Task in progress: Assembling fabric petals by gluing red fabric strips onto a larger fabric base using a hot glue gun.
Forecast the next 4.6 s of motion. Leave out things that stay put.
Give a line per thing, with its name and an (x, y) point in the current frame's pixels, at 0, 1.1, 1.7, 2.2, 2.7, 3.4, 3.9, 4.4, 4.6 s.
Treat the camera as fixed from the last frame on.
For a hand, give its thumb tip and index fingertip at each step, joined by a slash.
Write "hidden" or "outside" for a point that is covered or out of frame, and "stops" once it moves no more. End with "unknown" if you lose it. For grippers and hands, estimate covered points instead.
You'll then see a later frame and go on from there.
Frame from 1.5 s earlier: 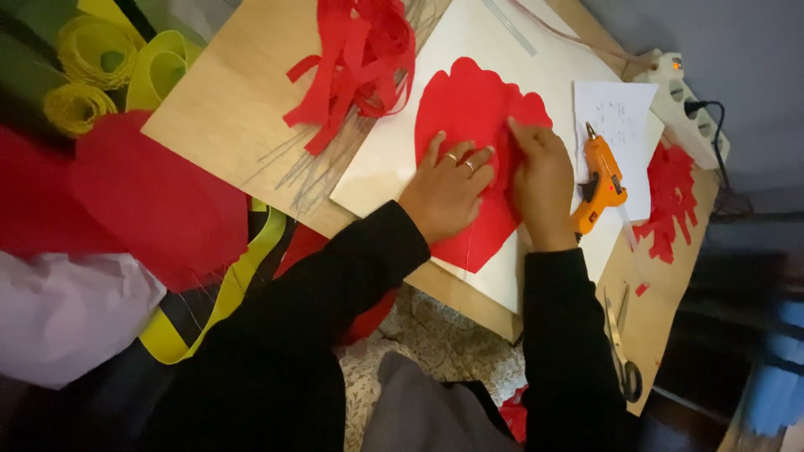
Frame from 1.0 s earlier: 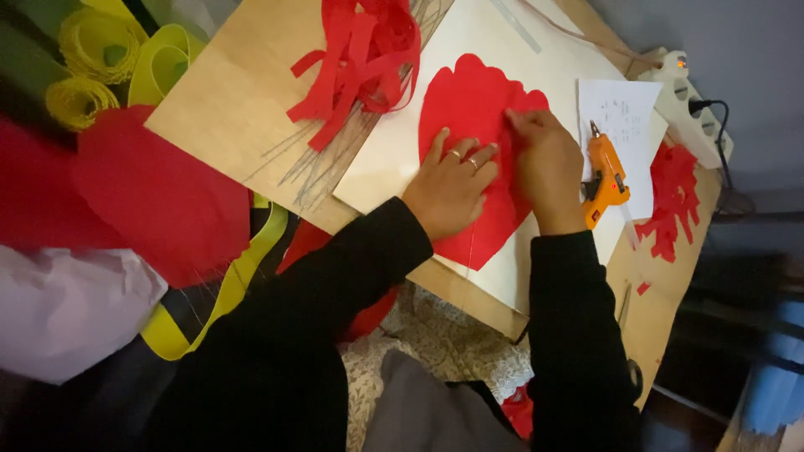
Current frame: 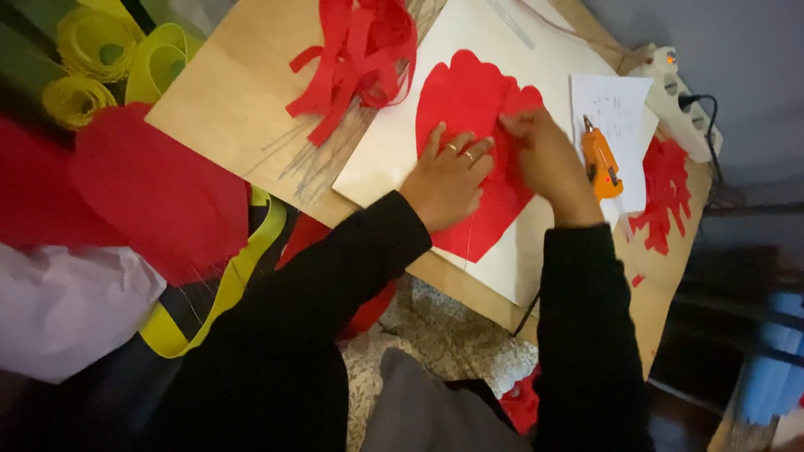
orange hot glue gun: (601, 168) (601, 168) (601, 168) (601, 168) (605, 171) (611, 174) (616, 172) (616, 178) (622, 179)
narrow red fabric strip: (500, 126) (501, 118) (501, 128) (499, 154) (526, 90) stops
thin metal wire: (469, 240) (469, 240) (469, 240) (469, 240) (469, 240) (469, 240) (469, 240) (469, 240) (496, 212)
left hand: (477, 192)/(483, 163) (478, 197)/(479, 163) (474, 206)/(479, 155) (483, 215)/(499, 142) (483, 214)/(494, 140) (479, 217)/(498, 150) (489, 219)/(481, 157) (479, 236)/(483, 221) (482, 298)/(495, 290)
right hand: (508, 122)/(511, 118) (509, 86)/(515, 102) (499, 185)/(484, 159) (505, 200)/(502, 186) (556, 69)/(552, 60) (605, 201)/(598, 220) (600, 197)/(593, 210) (590, 198)/(590, 220) (599, 200)/(629, 207)

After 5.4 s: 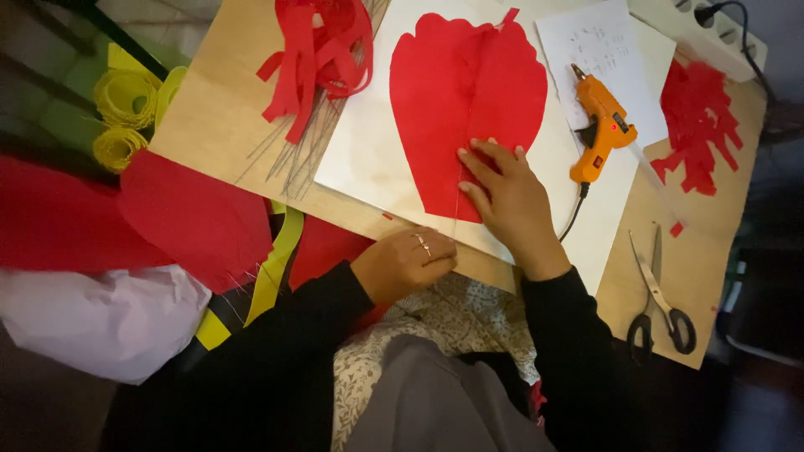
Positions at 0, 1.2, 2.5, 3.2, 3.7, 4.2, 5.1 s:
orange hot glue gun: (604, 122) (604, 122) (622, 120) (638, 112) (576, 140) (514, 136) (510, 129)
left hand: (456, 258)/(453, 259) (448, 179)/(463, 114) (458, 202)/(461, 120) (454, 206)/(457, 121) (450, 204)/(454, 123) (446, 203)/(451, 137) (448, 203)/(452, 136)
right hand: (462, 184)/(462, 153) (452, 199)/(463, 151) (617, 145)/(600, 149) (633, 151)/(623, 124) (554, 181)/(552, 145) (509, 159)/(505, 154) (507, 147)/(499, 150)

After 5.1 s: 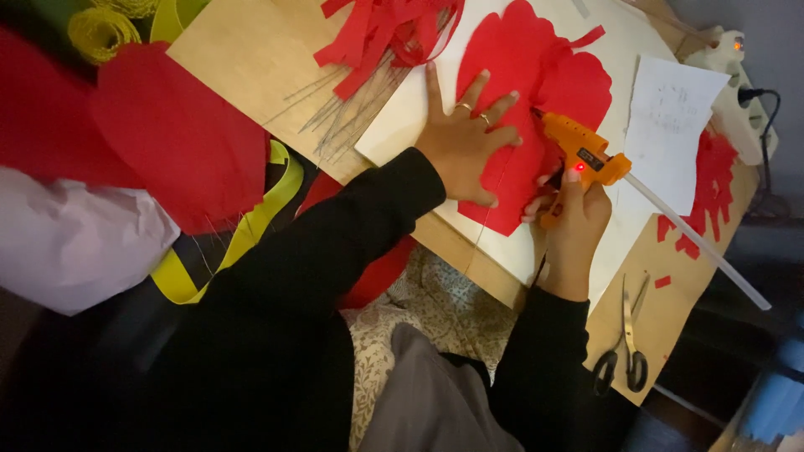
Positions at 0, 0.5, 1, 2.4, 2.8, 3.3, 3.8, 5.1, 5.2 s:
orange hot glue gun: (582, 151) (586, 155) (580, 155) (575, 156) (574, 157) (572, 161) (572, 167) (568, 173) (568, 173)
right hand: (578, 169)/(562, 168) (579, 176)/(567, 169) (574, 173)/(558, 177) (566, 176)/(550, 188) (565, 179)/(550, 192) (564, 184)/(551, 195) (562, 187)/(546, 200) (559, 195)/(547, 207) (559, 195)/(544, 206)

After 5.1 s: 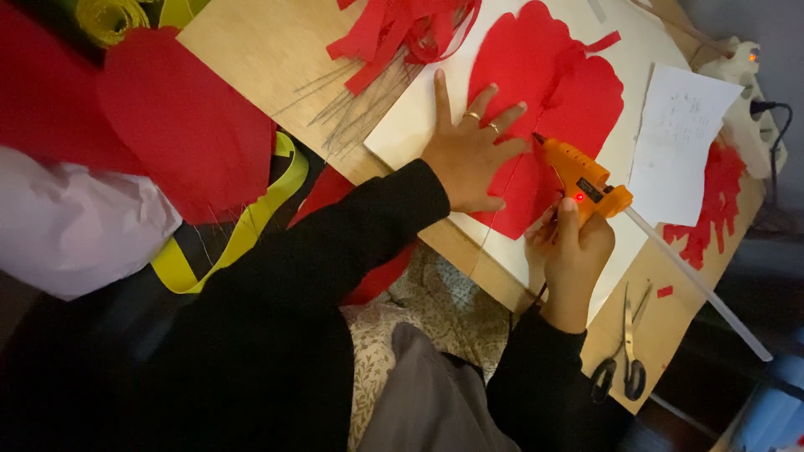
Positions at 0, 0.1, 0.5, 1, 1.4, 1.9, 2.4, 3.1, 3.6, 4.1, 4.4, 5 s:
orange hot glue gun: (583, 180) (583, 179) (583, 179) (591, 184) (586, 182) (584, 183) (583, 195) (582, 200) (578, 202) (577, 199) (579, 199) (584, 207)
left hand: (496, 205)/(520, 139) (498, 206)/(519, 141) (497, 206)/(520, 142) (500, 206)/(520, 147) (501, 200)/(519, 148) (497, 202)/(518, 149) (507, 209)/(530, 146) (507, 218)/(530, 147) (505, 217)/(530, 156) (506, 216)/(523, 161) stops
right hand: (572, 201)/(557, 212) (572, 201)/(555, 211) (572, 201)/(557, 214) (578, 204)/(558, 215) (570, 199)/(554, 222) (572, 197)/(540, 233) (568, 218)/(560, 223) (568, 220)/(560, 222) (566, 222)/(554, 229) (564, 220)/(558, 226) (565, 219)/(550, 233) (571, 229)/(562, 236)

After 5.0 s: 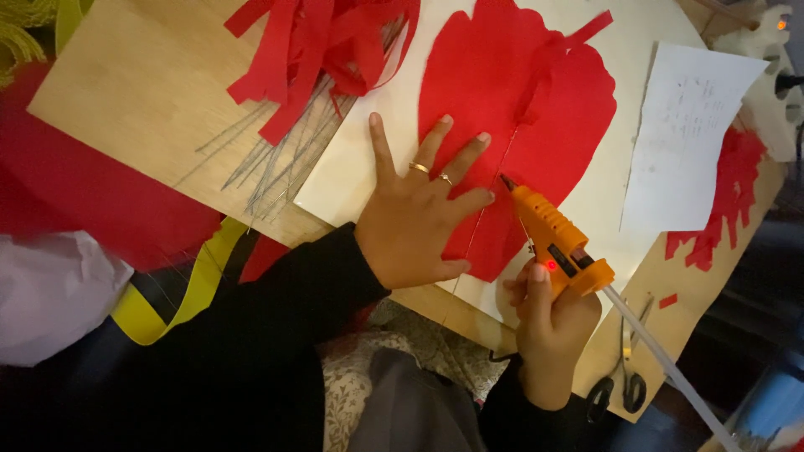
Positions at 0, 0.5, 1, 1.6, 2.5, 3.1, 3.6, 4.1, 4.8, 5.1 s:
orange hot glue gun: (557, 240) (554, 238) (557, 241) (550, 240) (548, 242) (559, 245) (676, 196) (671, 209) stops
narrow red fabric strip: (551, 53) (551, 53) (551, 53) (551, 53) (551, 53) (551, 53) (551, 53) (551, 53) (563, 59) (620, 45)
left hand: (463, 260)/(482, 197) (464, 258)/(483, 193) (465, 259)/(488, 191) (467, 260)/(471, 226) (467, 261)/(468, 228) (464, 261)/(469, 224) (462, 257)/(463, 232) (461, 249)/(469, 219) stops
right hand: (541, 267)/(532, 273) (539, 262)/(525, 273) (539, 266)/(526, 275) (535, 268)/(522, 273) (532, 270)/(520, 275) (544, 272)/(526, 279) (689, 202)/(643, 201) (567, 119)/(577, 111) (577, 80)/(581, 62) (608, 70)/(604, 47)

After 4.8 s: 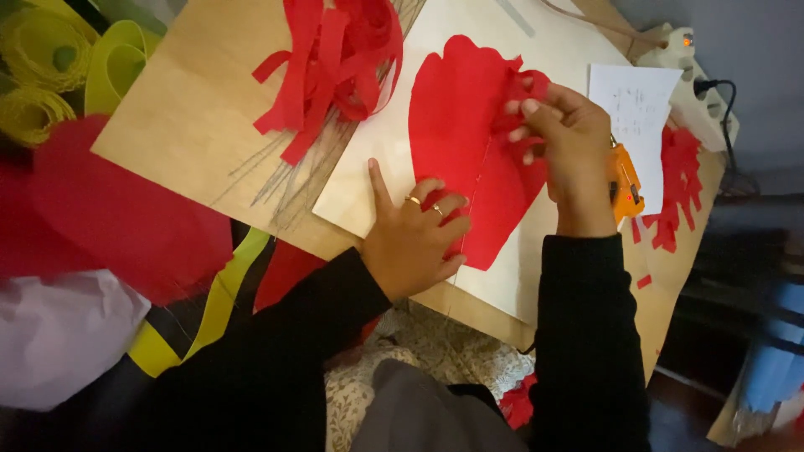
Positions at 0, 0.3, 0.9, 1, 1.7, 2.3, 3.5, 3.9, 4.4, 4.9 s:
narrow red fabric strip: (518, 88) (556, 70) (488, 180) (485, 181) (485, 171) (489, 153) (491, 153) (487, 153) (484, 168) (487, 165)
right hand: (531, 101)/(531, 89) (552, 89)/(546, 74) (482, 212)/(483, 204) (479, 215)/(481, 206) (464, 238)/(469, 213) (483, 200)/(477, 167) (485, 144)/(497, 150) (474, 196)/(482, 157) (477, 188)/(485, 195) (493, 106)/(505, 119)

